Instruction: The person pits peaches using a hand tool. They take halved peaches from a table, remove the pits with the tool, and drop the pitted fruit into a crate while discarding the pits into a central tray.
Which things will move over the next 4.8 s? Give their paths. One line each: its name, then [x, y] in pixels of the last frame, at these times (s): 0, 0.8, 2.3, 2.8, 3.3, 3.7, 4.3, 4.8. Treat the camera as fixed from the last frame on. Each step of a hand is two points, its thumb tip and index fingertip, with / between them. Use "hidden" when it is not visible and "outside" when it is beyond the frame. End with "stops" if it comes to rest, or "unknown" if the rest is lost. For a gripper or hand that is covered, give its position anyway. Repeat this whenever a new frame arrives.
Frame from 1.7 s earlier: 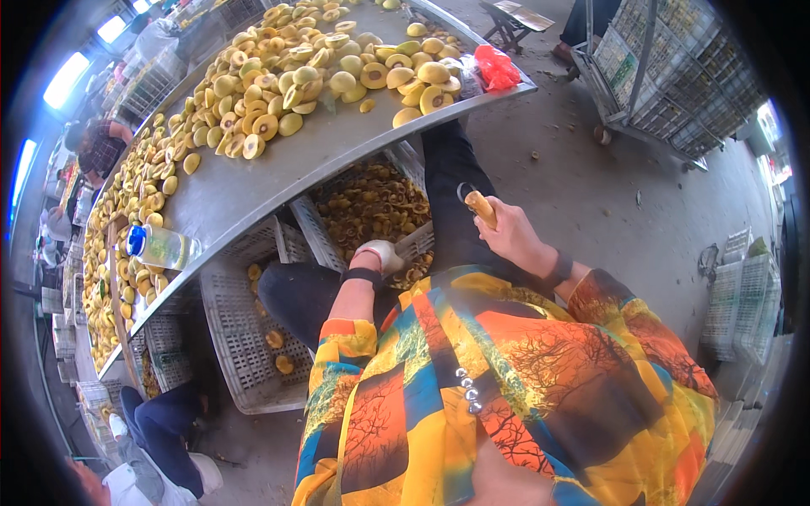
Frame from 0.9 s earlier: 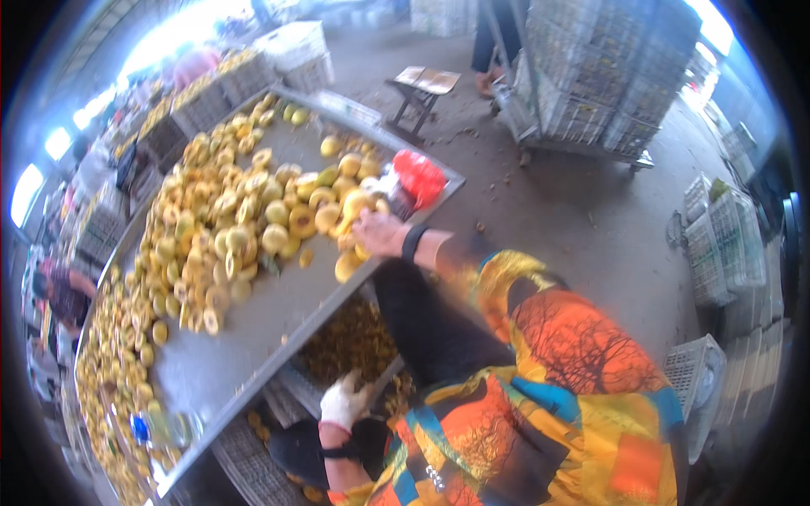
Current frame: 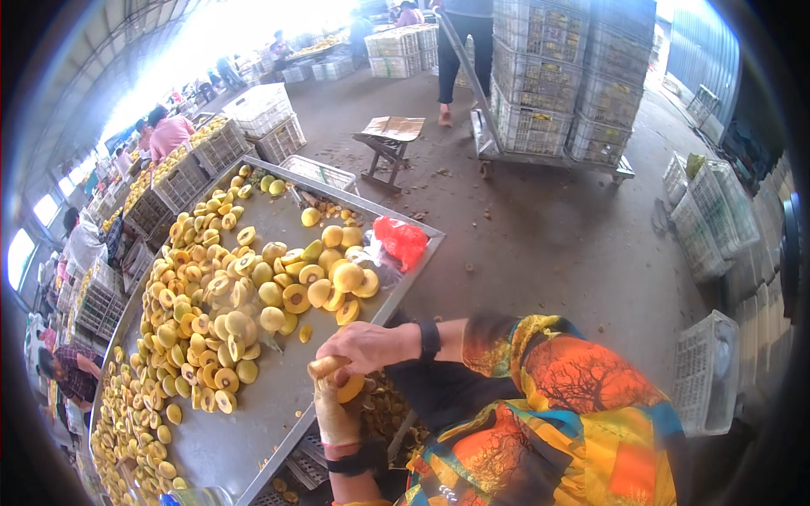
wooden-handled pitting tool: [328, 366] [336, 386] [349, 431] [347, 438] [348, 441] [345, 425] [385, 429] [411, 349]
yellow peach half: [348, 386] [300, 402] [323, 426] [327, 421] [324, 422] [306, 441] hidden hidden
left hand: [323, 380]/[338, 361] [271, 410]/[291, 386] [300, 426]/[312, 413] [299, 414]/[323, 409] [304, 413]/[312, 406] [277, 437]/[297, 425] [325, 351]/[313, 348] [354, 333]/[340, 320]
right hand: [346, 383]/[334, 371] [336, 404]/[333, 380] [357, 452]/[360, 448] [359, 459]/[358, 454] [364, 460]/[360, 461] [368, 446]/[359, 449] [402, 435]/[400, 427] [404, 369]/[407, 359]

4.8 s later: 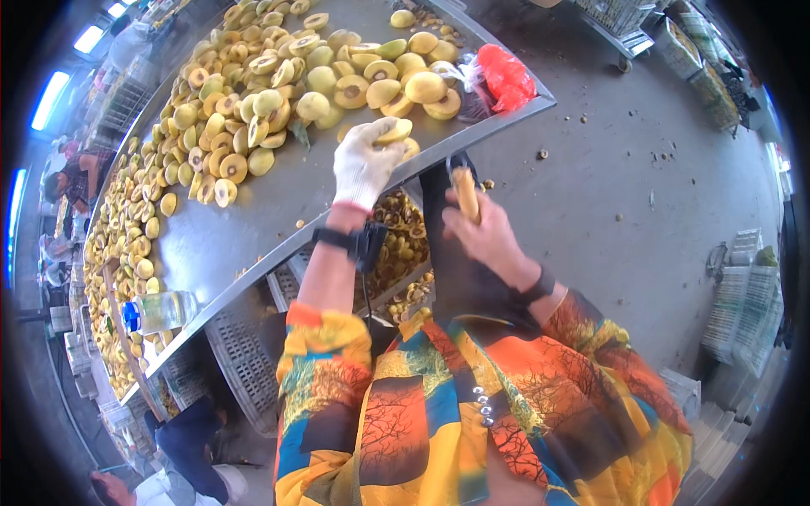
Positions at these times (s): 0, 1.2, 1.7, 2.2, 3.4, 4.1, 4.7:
wooden-handled pitting tool: [464, 192] [363, 264] [364, 285] [365, 198] [370, 248] [361, 284] [386, 256]
yellow peach half: [394, 132] [342, 260] [352, 259] [236, 372] hidden hidden hidden
yellow peach half: [408, 149] [408, 149] [408, 149] [408, 149] [351, 245] [363, 253] [334, 256]
left hand: [404, 146]/[393, 124] [296, 242]/[328, 230] [303, 235]/[343, 239] [218, 355]/[211, 358] [305, 249]/[333, 234] [317, 248]/[337, 243] [291, 267]/[315, 247]
right hand: [446, 212]/[453, 201] [367, 283]/[387, 270] [368, 276]/[373, 312] [385, 198]/[392, 198] [372, 271]/[397, 256] [360, 294]/[382, 316] [385, 277]/[401, 263]

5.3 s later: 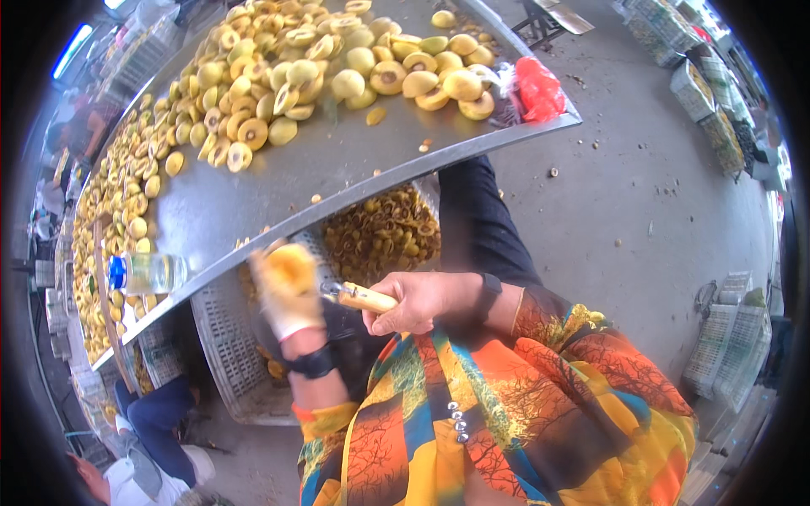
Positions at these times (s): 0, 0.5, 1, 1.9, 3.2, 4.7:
wooden-handled pitting tool: [362, 299] [433, 75] [393, 135] [378, 262] [454, 80] [383, 262]
yellow peach half: [462, 85] [431, 124] [382, 195] [356, 248] hidden hidden
yellow peach half: [476, 106] [476, 106] [476, 106] [476, 106] hidden [369, 236]
left hand: [265, 255]/[279, 245] [202, 350]/[205, 351] [308, 196]/[360, 177] [335, 213]/[354, 210] [212, 318]/[208, 318] [350, 220]/[363, 212]
right hand: [374, 326]/[384, 327] [445, 88]/[449, 72] [392, 177]/[384, 172] [375, 286]/[388, 288] [455, 111]/[469, 86] [384, 284]/[395, 272]

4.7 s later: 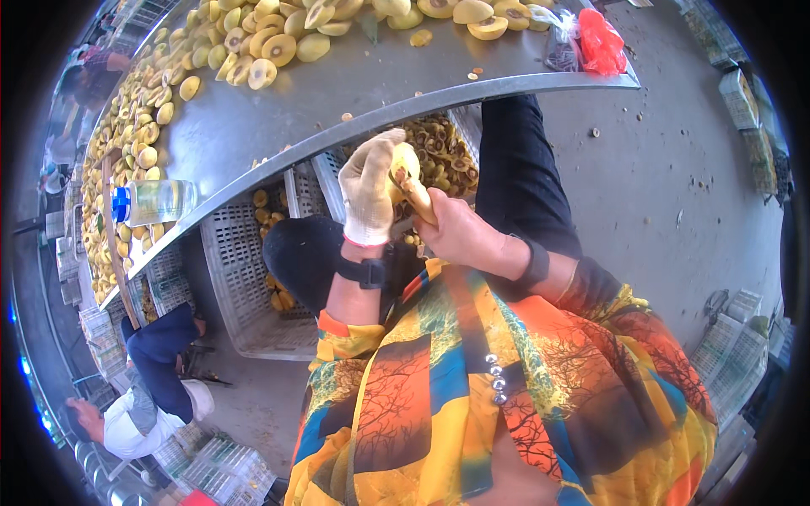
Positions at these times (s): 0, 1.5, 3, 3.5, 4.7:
wooden-handled pitting tool: [416, 195] [407, 206] [411, 189] [416, 186] [422, 39]
yellow peach half: [402, 166] [419, 161] [333, 170] [255, 274] hidden
yellow peach half: [487, 28] [487, 28] [487, 28] [487, 28] [399, 76]
left hand: [387, 143]/[401, 137] [381, 136]/[403, 143] [287, 177]/[319, 161] [208, 275]/[208, 276] [313, 134]/[363, 120]
right hand: [416, 219]/[428, 207] [403, 237]/[408, 234] [418, 210]/[436, 202] [431, 208]/[434, 196] [398, 95]/[419, 35]

